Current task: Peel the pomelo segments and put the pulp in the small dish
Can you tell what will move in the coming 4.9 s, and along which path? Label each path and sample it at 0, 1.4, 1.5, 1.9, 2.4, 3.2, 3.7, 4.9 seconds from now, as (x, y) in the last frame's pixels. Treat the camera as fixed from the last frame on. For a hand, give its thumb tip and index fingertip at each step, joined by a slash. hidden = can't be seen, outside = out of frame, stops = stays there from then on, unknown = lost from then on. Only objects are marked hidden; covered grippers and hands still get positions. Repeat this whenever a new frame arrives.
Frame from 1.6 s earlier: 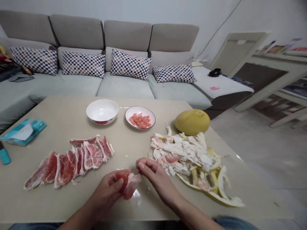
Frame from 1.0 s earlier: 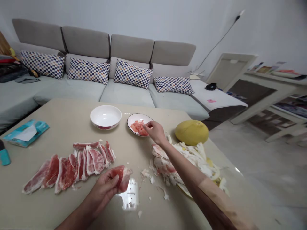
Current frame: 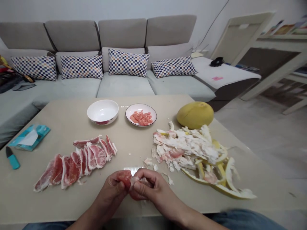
pink pomelo segment: (129, 183) (123, 171) (122, 173) (123, 177) (123, 174) (130, 175) (128, 175) (125, 188)
left hand: (124, 182)/(129, 174) (125, 173)/(122, 164) (126, 175)/(124, 164) (127, 181)/(126, 167) (126, 179)/(125, 165) (124, 171)/(131, 164) (129, 178)/(130, 169) (126, 173)/(131, 175)
right hand: (135, 184)/(136, 187) (129, 176)/(134, 184) (129, 176)/(135, 184) (135, 173)/(137, 181) (131, 179)/(133, 178) (135, 168)/(135, 171) (133, 166)/(133, 171) (134, 183)/(129, 182)

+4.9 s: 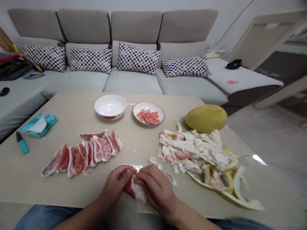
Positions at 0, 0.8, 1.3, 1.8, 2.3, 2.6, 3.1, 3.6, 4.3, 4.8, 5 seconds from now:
pink pomelo segment: (131, 183) (130, 180) (130, 180) (127, 171) (131, 178) (132, 180) (132, 178) (132, 181) (131, 179) (131, 188) (130, 187)
left hand: (132, 169)/(136, 172) (132, 169)/(134, 171) (132, 169)/(135, 173) (127, 163)/(132, 163) (132, 170)/(136, 169) (134, 173)/(137, 172) (133, 170)/(136, 171) (134, 173)/(138, 174) (134, 171)/(136, 171) (137, 176)/(138, 182) (136, 173)/(135, 182)
right hand: (140, 180)/(135, 178) (139, 183)/(134, 181) (139, 194)/(130, 188) (136, 181)/(129, 174) (143, 182)/(135, 178) (145, 174)/(139, 178) (145, 167)/(142, 172) (146, 164)/(144, 173) (154, 155)/(152, 163) (139, 172)/(136, 171) (142, 170)/(138, 162)

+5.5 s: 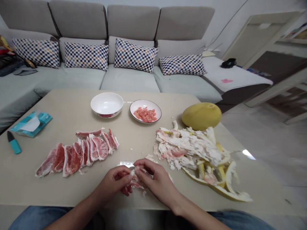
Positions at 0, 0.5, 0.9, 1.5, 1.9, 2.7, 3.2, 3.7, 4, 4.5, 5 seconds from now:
pink pomelo segment: (129, 183) (128, 183) (126, 177) (129, 184) (132, 186) (132, 185) (130, 182) (129, 178) (130, 177) (129, 176) (126, 170)
thin pale pomelo membrane: hidden hidden (136, 166) (140, 177) (144, 182) (144, 182) (142, 190) (160, 182) (164, 152) (165, 157) (165, 157)
left hand: (135, 175)/(133, 180) (133, 173)/(134, 179) (129, 166)/(128, 172) (131, 172)/(135, 174) (140, 188)/(141, 182) (134, 177)/(138, 182) (133, 174)/(138, 180) (130, 167)/(134, 173) (130, 167)/(137, 169) (131, 171)/(133, 167) (126, 164)/(130, 165)
right hand: (137, 169)/(134, 167) (134, 178)/(134, 178) (147, 121)/(145, 121) (136, 186)/(131, 172) (139, 183)/(136, 182) (136, 182)/(140, 184) (140, 188)/(137, 194) (154, 176)/(153, 180) (168, 151)/(167, 149) (175, 144)/(174, 145) (139, 171)/(138, 165)

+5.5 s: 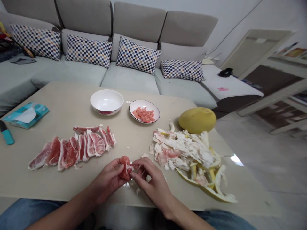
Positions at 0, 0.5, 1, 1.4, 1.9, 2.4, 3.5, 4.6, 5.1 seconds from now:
pink pomelo segment: (125, 168) (125, 172) (125, 172) (125, 172) (126, 175) (127, 179) (119, 167) (124, 169) (126, 171)
left hand: (125, 164)/(128, 164) (129, 172)/(129, 166) (128, 171)/(130, 165) (130, 173)/(131, 165) (133, 179)/(133, 171) (129, 172)/(131, 168) (119, 163)/(129, 156) (127, 167)/(128, 164) (127, 166)/(128, 166)
right hand: (133, 173)/(132, 167) (134, 175)/(132, 180) (135, 173)/(133, 175) (133, 174)/(134, 177) (137, 181)/(133, 185) (137, 178)/(131, 177) (184, 145)/(182, 145) (127, 176)/(129, 168) (128, 172)/(127, 172)

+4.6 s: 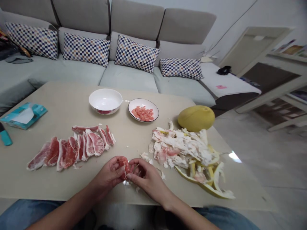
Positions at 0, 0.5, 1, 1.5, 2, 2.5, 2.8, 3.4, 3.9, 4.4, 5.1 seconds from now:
pink pomelo segment: (124, 168) (125, 170) (117, 157) (112, 145) (124, 125) (142, 99) (142, 99) (147, 100) (145, 106) (145, 107) (139, 107)
left hand: (127, 166)/(128, 163) (126, 165)/(128, 165) (116, 153)/(116, 156) (109, 143)/(111, 143) (121, 124)/(125, 118) (140, 96)/(145, 94) (143, 95)/(148, 94) (150, 95)/(148, 97) (153, 103)/(149, 104) (151, 106)/(146, 108) (145, 104)/(142, 105)
right hand: (127, 175)/(128, 166) (128, 171)/(126, 171) (140, 131)/(138, 131) (130, 140)/(127, 139) (125, 138)/(124, 132) (152, 106)/(149, 105) (145, 105)/(145, 105) (149, 101)/(147, 100) (153, 102)/(151, 101) (149, 104)/(148, 108) (150, 102)/(148, 105)

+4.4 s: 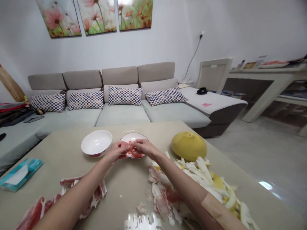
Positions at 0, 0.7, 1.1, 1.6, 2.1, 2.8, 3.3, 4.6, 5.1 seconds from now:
left hand: (132, 146)/(129, 147) (128, 143)/(127, 144) (130, 144)/(129, 144) (129, 143)/(127, 143) (125, 144)/(125, 143) (127, 148)/(127, 147) (131, 148)/(129, 147) (129, 144)/(126, 144) (129, 143)/(126, 142)

